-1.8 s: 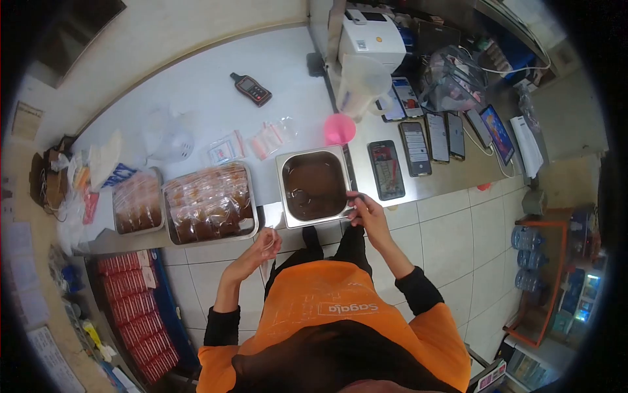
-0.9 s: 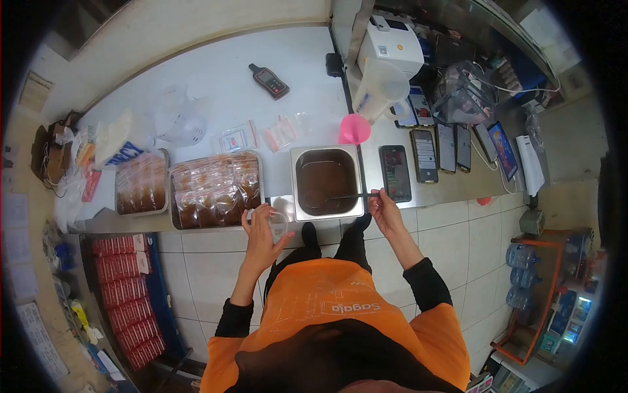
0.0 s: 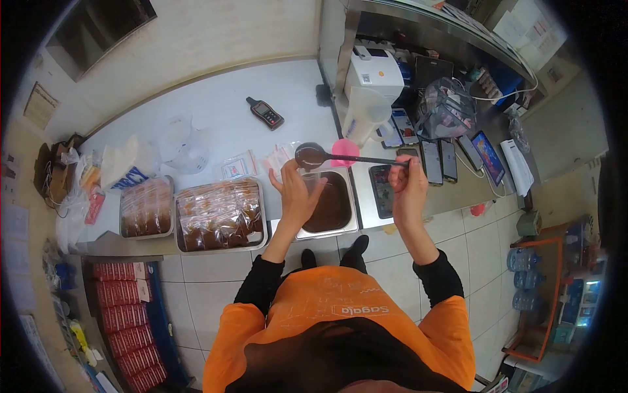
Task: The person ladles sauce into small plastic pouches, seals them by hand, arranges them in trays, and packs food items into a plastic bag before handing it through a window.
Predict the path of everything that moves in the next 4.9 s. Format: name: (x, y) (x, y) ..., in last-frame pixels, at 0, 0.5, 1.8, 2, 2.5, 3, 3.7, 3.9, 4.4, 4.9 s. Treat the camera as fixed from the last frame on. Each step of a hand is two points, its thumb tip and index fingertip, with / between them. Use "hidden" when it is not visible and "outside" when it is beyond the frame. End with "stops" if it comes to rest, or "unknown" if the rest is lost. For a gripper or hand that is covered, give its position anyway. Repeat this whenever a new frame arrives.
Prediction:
black long-handled ladle: (345, 158) (343, 188) (336, 214) stops
small clear zip pouch: (311, 184) (307, 179) (295, 231) (279, 245) (241, 215) hidden hidden hidden hidden hidden
small clear zip pouch: hidden hidden hidden hidden hidden hidden (292, 175) (298, 202) (294, 205) (305, 215)
left hand: (324, 180)/(300, 162) (319, 178)/(297, 164) (288, 224)/(288, 224) (272, 246)/(273, 244) (234, 217)/(232, 218) (279, 161)/(274, 159) (290, 180)/(286, 180) (299, 201)/(290, 207) (292, 206)/(294, 209) (300, 219)/(300, 224)
right hand: (417, 158)/(398, 159) (393, 213)/(379, 203) (307, 218)/(306, 214) (283, 243)/(282, 239) (249, 212)/(256, 207) (291, 268)/(292, 262) (303, 187)/(307, 186) (300, 208)/(306, 207) (307, 208)/(308, 207) (314, 222)/(316, 222)

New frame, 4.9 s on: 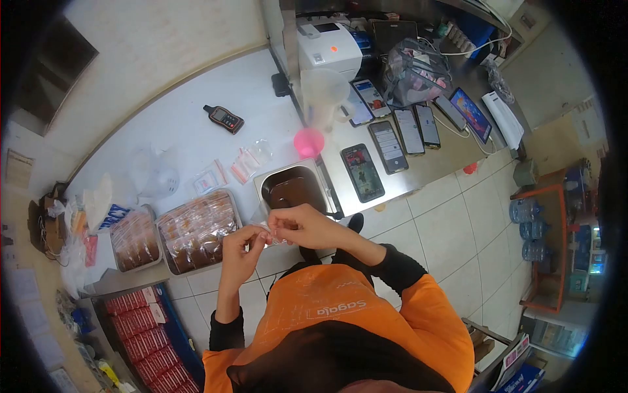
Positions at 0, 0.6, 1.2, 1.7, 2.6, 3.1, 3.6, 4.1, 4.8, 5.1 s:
black long-handled ladle: (314, 208) (314, 208) (314, 208) (313, 212) (322, 209) (317, 202) (316, 150) (311, 166) (317, 168) (309, 209)
small clear zip pouch: (266, 227) (268, 227) (274, 271) (251, 261) (259, 246) (254, 239) (266, 191) (272, 189) (264, 194) (263, 218)
left hand: (263, 232)/(265, 236) (256, 230)/(255, 230) (283, 258)/(282, 245) (254, 267)/(254, 260) (274, 258)/(259, 241) (267, 243)/(247, 227) (279, 192)/(253, 178) (287, 189)/(260, 177) (281, 193)/(255, 185) (281, 218)/(256, 209)
right hand: (275, 235)/(278, 233) (282, 218)/(292, 221) (292, 280)/(273, 279) (336, 223)/(334, 217) (342, 192)/(333, 200) (354, 184)/(345, 190) (380, 139)/(365, 143) (387, 167)/(366, 169) (378, 177)/(363, 177) (324, 212)/(327, 201)

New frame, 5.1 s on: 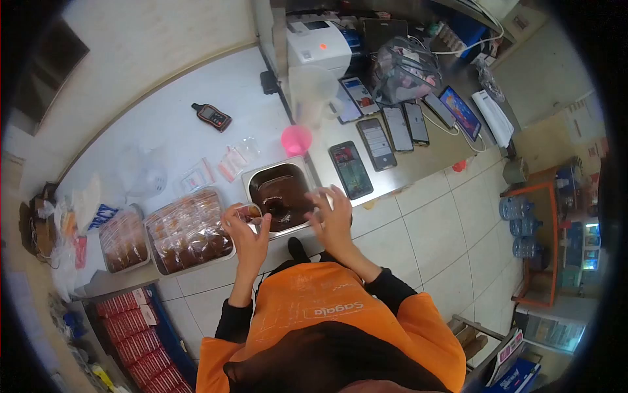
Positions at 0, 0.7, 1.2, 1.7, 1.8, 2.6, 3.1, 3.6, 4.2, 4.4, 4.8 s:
small clear zip pouch: (250, 215) (268, 252) (235, 274) (207, 231) (207, 230) hidden hidden hidden hidden hidden hidden
small clear zip pouch: hidden hidden hidden hidden hidden (234, 176) (239, 238) (249, 241) (244, 249) (241, 242) (252, 263)
left hand: (268, 215)/(242, 206) (262, 251)/(263, 253) (225, 279)/(224, 280) (199, 234)/(195, 231) (198, 218)/(194, 214) (232, 188)/(229, 191) (240, 241)/(241, 248) (248, 253)/(250, 256) (241, 253)/(238, 259) (233, 250)/(228, 248) (245, 263)/(245, 264)
right hand: (312, 209)/(314, 197) (277, 250)/(276, 246) (249, 270)/(248, 267) (221, 224)/(223, 220) (216, 230)/(219, 224) (245, 181)/(246, 171) (247, 244)/(249, 239) (254, 257)/(254, 253) (248, 251)/(254, 251) (254, 235)/(260, 235) (255, 256)/(254, 259)

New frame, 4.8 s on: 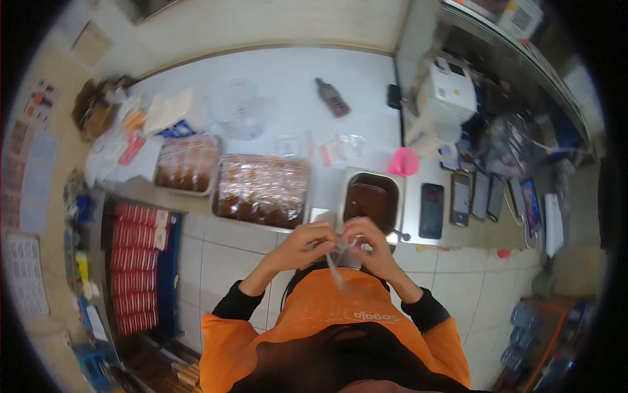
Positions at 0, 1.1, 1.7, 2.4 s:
black long-handled ladle: (379, 223) (387, 213) (383, 222) (422, 181)
small clear zip pouch: (341, 252) (312, 237) (311, 242) (366, 187)
left hand: (334, 248)/(333, 249) (321, 251)/(318, 231) (322, 254)/(315, 232) (377, 195)/(361, 168)
right hand: (348, 247)/(343, 249) (403, 226)/(401, 218) (416, 217)/(405, 219) (477, 201)/(463, 197)

